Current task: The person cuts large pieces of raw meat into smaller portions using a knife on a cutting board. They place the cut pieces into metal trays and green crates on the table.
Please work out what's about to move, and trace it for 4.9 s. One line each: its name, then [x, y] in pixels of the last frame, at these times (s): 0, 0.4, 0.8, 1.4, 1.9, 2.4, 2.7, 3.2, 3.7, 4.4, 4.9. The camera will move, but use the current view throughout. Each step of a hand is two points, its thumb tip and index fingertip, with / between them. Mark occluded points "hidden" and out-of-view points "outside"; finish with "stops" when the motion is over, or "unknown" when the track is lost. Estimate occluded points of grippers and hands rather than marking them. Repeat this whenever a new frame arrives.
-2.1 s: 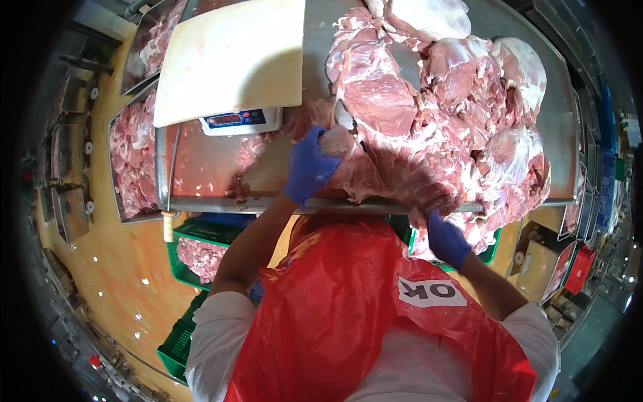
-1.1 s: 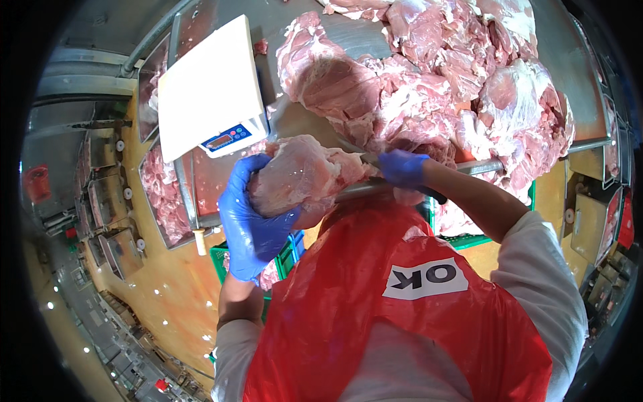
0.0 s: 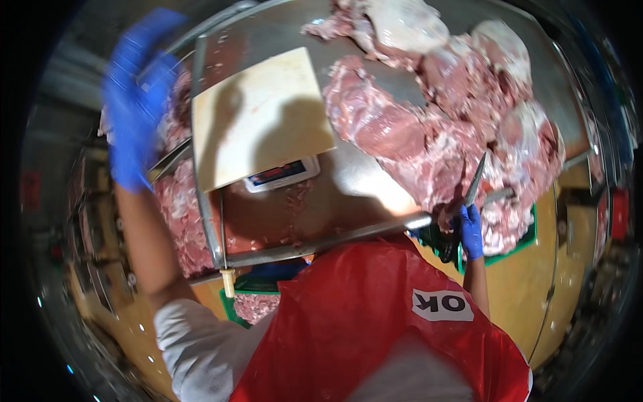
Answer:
black-handled butcher knife: [469, 199] [464, 195] [483, 170] [482, 167] [485, 172] [462, 171] [427, 167] [416, 191] [444, 186] [451, 161] [456, 157]
large lean slab of raw pork: [378, 123] [379, 128] [387, 134] [410, 165] [369, 188] [376, 184] [368, 186] [370, 194] [363, 193] stops
small fatty pork scrap: hidden hidden hidden hidden hidden [383, 140] [382, 131] [403, 131] [374, 119] [211, 337] hidden
left hand: [174, 74]/[171, 38] [337, 116]/[321, 116] [344, 114]/[348, 112] [387, 192]/[383, 171] [358, 230]/[355, 226] [388, 139]/[393, 126] [382, 127]/[383, 123] [410, 132]/[412, 127] [374, 130]/[373, 115] [209, 339]/[204, 331] [341, 222]/[341, 213]
right hand: [463, 206]/[459, 208] [457, 202]/[457, 201] [479, 181]/[479, 183] [480, 180]/[483, 181] [482, 183]/[485, 185] [457, 186]/[459, 188] [425, 175]/[428, 174] [413, 192]/[410, 194] [446, 205]/[441, 203] [448, 177]/[449, 176] [453, 176]/[456, 173]

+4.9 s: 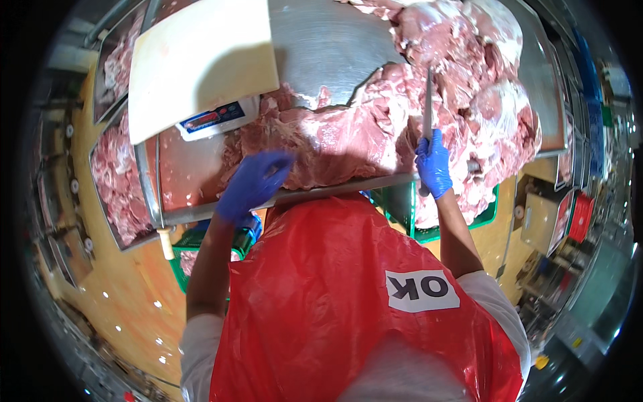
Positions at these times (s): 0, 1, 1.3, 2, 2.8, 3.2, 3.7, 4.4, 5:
black-handled butcher knife: [428, 121] [384, 110] [389, 131] [398, 189] [370, 146] [374, 173] [366, 133] [319, 150] [280, 81]
large lean slab of raw pork: [323, 144] [337, 157] [338, 161] [325, 156] [322, 165] [339, 155] [332, 133] [321, 2] [188, 58]
left hand: [286, 171]/[288, 161] [369, 123]/[349, 112] [369, 114]/[349, 109] [353, 104]/[341, 97] [350, 130]/[347, 118] [342, 158]/[338, 137] [314, 137]/[301, 112] unknown
right hand: [422, 140]/[425, 137] [395, 137]/[397, 129] [394, 148]/[397, 144] [412, 209]/[412, 201] [376, 163]/[376, 156] [381, 196]/[381, 184] [373, 166]/[373, 165] [323, 115]/[310, 117] [267, 36]/[255, 47]

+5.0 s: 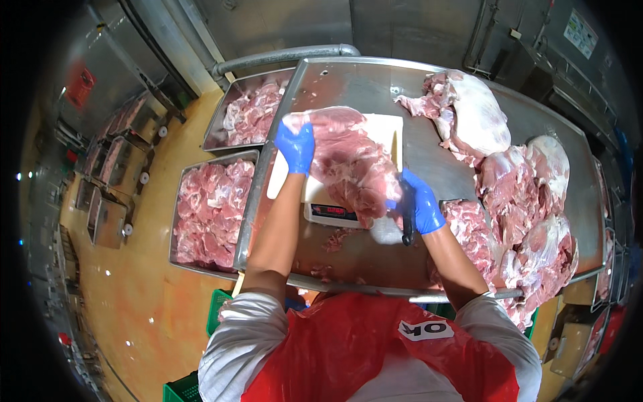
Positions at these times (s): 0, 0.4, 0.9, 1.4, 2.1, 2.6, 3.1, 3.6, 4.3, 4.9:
black-handled butcher knife: [407, 206] [382, 141] [329, 112] [409, 116] [382, 163] [357, 184] [359, 194] [342, 193] [330, 209] [308, 223]
large lean slab of raw pork: [350, 161] [331, 153] [340, 149] [352, 141] [344, 144] [340, 142] [325, 146] [333, 147] [340, 148] [340, 148]
ragged flap of raw pork: hidden hidden hidden hidden hidden hidden [283, 162] [276, 166] [256, 199] [234, 207]
left hand: [306, 122]/[297, 118] [301, 141]/[297, 138] [338, 190]/[334, 171] [362, 145]/[357, 114] [317, 158]/[310, 135] [330, 164]/[323, 151] [283, 154]/[286, 150] [272, 160]/[277, 155] [243, 195]/[250, 187] [217, 197]/[219, 190]
right hand: [408, 171]/[396, 175] [375, 119]/[369, 130] [314, 106]/[323, 113] [407, 113]/[402, 119] [383, 182]/[391, 181] [353, 188]/[362, 182] [359, 213]/[367, 207] [346, 209]/[353, 199] [337, 234]/[345, 226] [318, 236]/[325, 231]

